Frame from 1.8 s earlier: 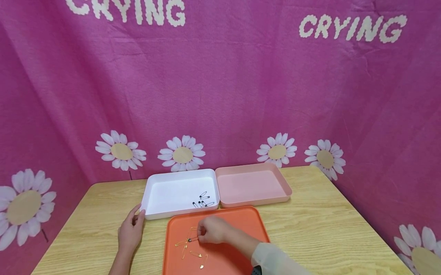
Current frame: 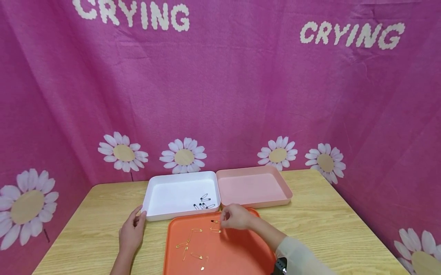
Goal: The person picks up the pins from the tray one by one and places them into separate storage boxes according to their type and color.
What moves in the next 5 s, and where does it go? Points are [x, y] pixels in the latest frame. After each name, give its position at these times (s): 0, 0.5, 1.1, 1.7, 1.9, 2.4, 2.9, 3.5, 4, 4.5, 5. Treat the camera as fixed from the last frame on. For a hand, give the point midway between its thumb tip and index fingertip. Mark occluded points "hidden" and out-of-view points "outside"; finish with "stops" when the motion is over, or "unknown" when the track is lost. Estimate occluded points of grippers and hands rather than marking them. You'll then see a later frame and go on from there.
black safety pin: [216, 222] [216, 212] [214, 206] [212, 200] [211, 199] [207, 195] [207, 192] [205, 200] stops
right hand: [225, 220] [225, 213] [222, 208] [220, 202] [219, 201] [215, 197] [213, 194] [216, 190] [227, 185] [251, 179] [279, 178]

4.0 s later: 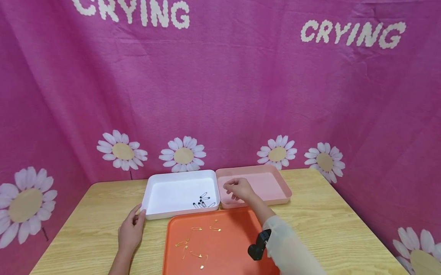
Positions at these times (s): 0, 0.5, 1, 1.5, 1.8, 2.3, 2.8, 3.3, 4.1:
gold safety pin: [181, 244] [181, 244] [181, 244] [181, 244] [181, 244] [181, 244] [181, 244] [180, 243] [181, 231]
left hand: [148, 203] [148, 203] [146, 202] [150, 199] [161, 199] [184, 222] [184, 240] [182, 240] [183, 227]
right hand: [227, 184] [250, 178] [279, 177] [291, 183] [290, 185] [286, 187] stops

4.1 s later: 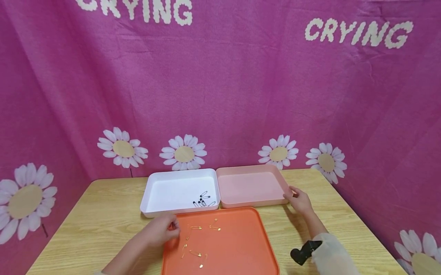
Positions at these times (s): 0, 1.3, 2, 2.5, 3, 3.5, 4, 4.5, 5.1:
gold safety pin: [181, 230] [204, 199] [214, 192] [221, 188] [226, 187] [229, 185] [229, 195] stops
left hand: [183, 226] [204, 197] [214, 190] [220, 187] [225, 185] [228, 183] [226, 186] [224, 189] [220, 196]

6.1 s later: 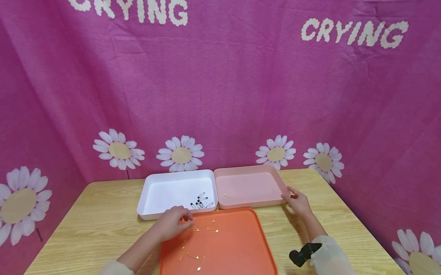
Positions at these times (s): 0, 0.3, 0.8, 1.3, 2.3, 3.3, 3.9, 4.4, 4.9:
gold safety pin: [182, 254] [182, 254] [182, 254] [181, 249] [182, 245] [184, 237] [191, 225] [199, 215] [206, 207]
left hand: [197, 219] [193, 231] [184, 253] [182, 249] [182, 245] [183, 234] [190, 222] [198, 211] [204, 205]

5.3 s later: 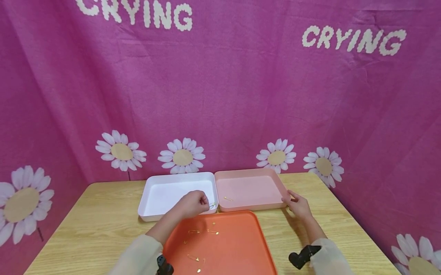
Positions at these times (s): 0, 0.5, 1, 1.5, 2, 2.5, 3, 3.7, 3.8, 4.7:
gold safety pin: [213, 205] [218, 200] [220, 196] [223, 193] [225, 190] [228, 186] [229, 201] stops
left hand: [210, 204] [214, 200] [217, 196] [219, 193] [222, 190] [226, 187] [229, 183] [222, 188] [221, 189] [211, 202]

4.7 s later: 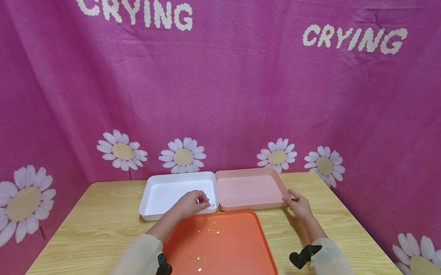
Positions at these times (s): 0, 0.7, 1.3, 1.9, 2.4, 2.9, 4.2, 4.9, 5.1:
gold safety pin: [188, 241] [188, 241] [188, 241] [188, 241] [190, 239] [191, 238] [202, 215] [210, 206] [211, 203]
left hand: [212, 202] [198, 218] [188, 231] [189, 236] [189, 235] [189, 236] [202, 207] [209, 200] [211, 197]

